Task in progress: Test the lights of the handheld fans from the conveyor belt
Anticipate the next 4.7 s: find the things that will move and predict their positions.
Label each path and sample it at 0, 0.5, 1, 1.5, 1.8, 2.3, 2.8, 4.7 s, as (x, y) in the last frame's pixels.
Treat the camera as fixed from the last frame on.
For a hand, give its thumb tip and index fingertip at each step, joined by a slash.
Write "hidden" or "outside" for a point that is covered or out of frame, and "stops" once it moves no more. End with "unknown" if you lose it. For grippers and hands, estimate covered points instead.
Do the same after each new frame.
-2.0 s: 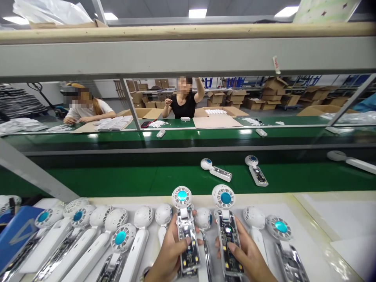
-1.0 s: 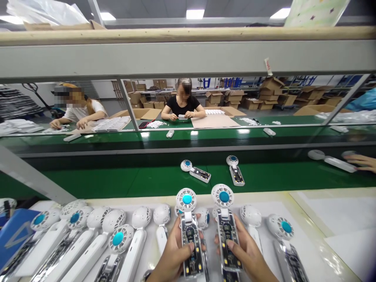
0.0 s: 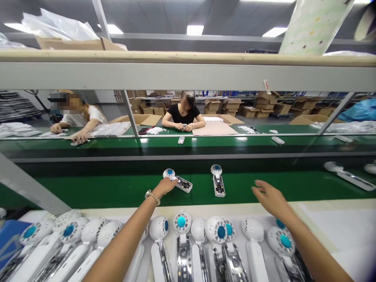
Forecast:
white handheld fan: (178, 181) (182, 180) (190, 236) (184, 249) (186, 252) (187, 251) (189, 251) hidden
white handheld fan: (218, 180) (213, 181) (221, 232) (215, 245) (213, 248) (211, 246) (211, 246) (311, 238)
left hand: (181, 180)/(177, 182) (188, 177)/(183, 174) (194, 236)/(188, 215) (188, 250)/(181, 226) (191, 255)/(189, 229) (193, 259)/(190, 230) (196, 263)/(190, 230) unknown
right hand: (252, 188)/(253, 184) (207, 181)/(208, 183) (221, 230)/(222, 214) (216, 247)/(216, 228) (216, 249)/(214, 226) (215, 254)/(213, 222) (214, 255)/(215, 221) (299, 233)/(301, 225)

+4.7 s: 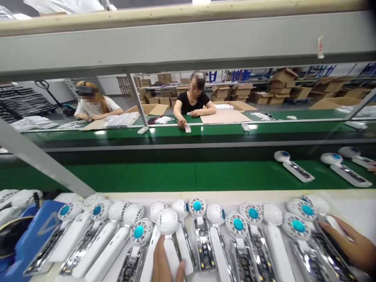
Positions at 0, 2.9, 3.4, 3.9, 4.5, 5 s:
white handheld fan: (220, 239) hidden (216, 228) (215, 230) (213, 232) (215, 233)
white handheld fan: (184, 231) (170, 232) (171, 237) (173, 239) stops

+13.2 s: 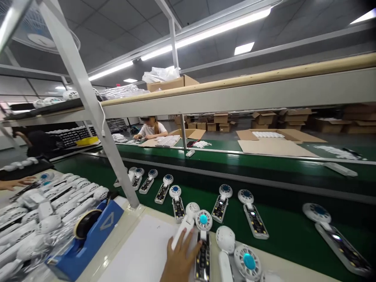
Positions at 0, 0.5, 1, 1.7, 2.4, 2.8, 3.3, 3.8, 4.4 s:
white handheld fan: (186, 225) (187, 193) (172, 192) stops
white handheld fan: (222, 202) (222, 202) (203, 208) (180, 214) (181, 213) (183, 214) (184, 214) (187, 215) (189, 217)
white handheld fan: (253, 213) (253, 213) (253, 213) (211, 205) (203, 201) (205, 202) (202, 201) stops
white handheld fan: hidden hidden (285, 226) (122, 185) stops
left hand: (204, 276)/(203, 243) (204, 198)/(199, 189) unknown

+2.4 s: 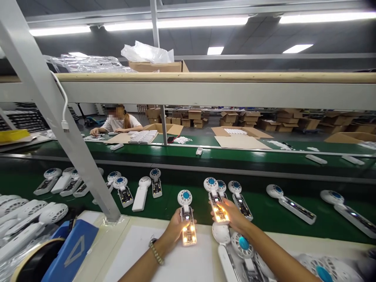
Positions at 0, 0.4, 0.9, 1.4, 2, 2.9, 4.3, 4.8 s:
white handheld fan: (187, 218) (188, 219) (189, 217) (188, 216) (188, 215) (179, 202) (140, 190) (140, 190)
white handheld fan: (240, 200) (240, 200) (240, 200) (240, 200) (240, 200) (240, 200) (165, 211) (168, 216)
left hand: (192, 219)/(189, 210) (192, 220)/(189, 210) (191, 221)/(189, 209) (193, 225)/(188, 210) (194, 227)/(189, 208) (176, 204)/(190, 216) (175, 210)/(169, 202) unknown
right hand: (216, 201)/(213, 201) (215, 201)/(213, 200) (215, 205)/(212, 199) (214, 206)/(213, 200) (214, 206)/(213, 199) (224, 191)/(216, 202) unknown

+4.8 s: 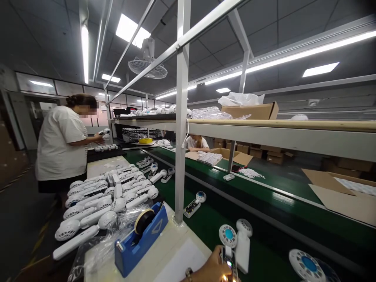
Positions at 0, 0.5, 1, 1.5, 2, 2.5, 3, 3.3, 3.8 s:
white handheld fan: (230, 249) (231, 259) (231, 260) (231, 258) (232, 258) (231, 257) (230, 255) (259, 252) (248, 238)

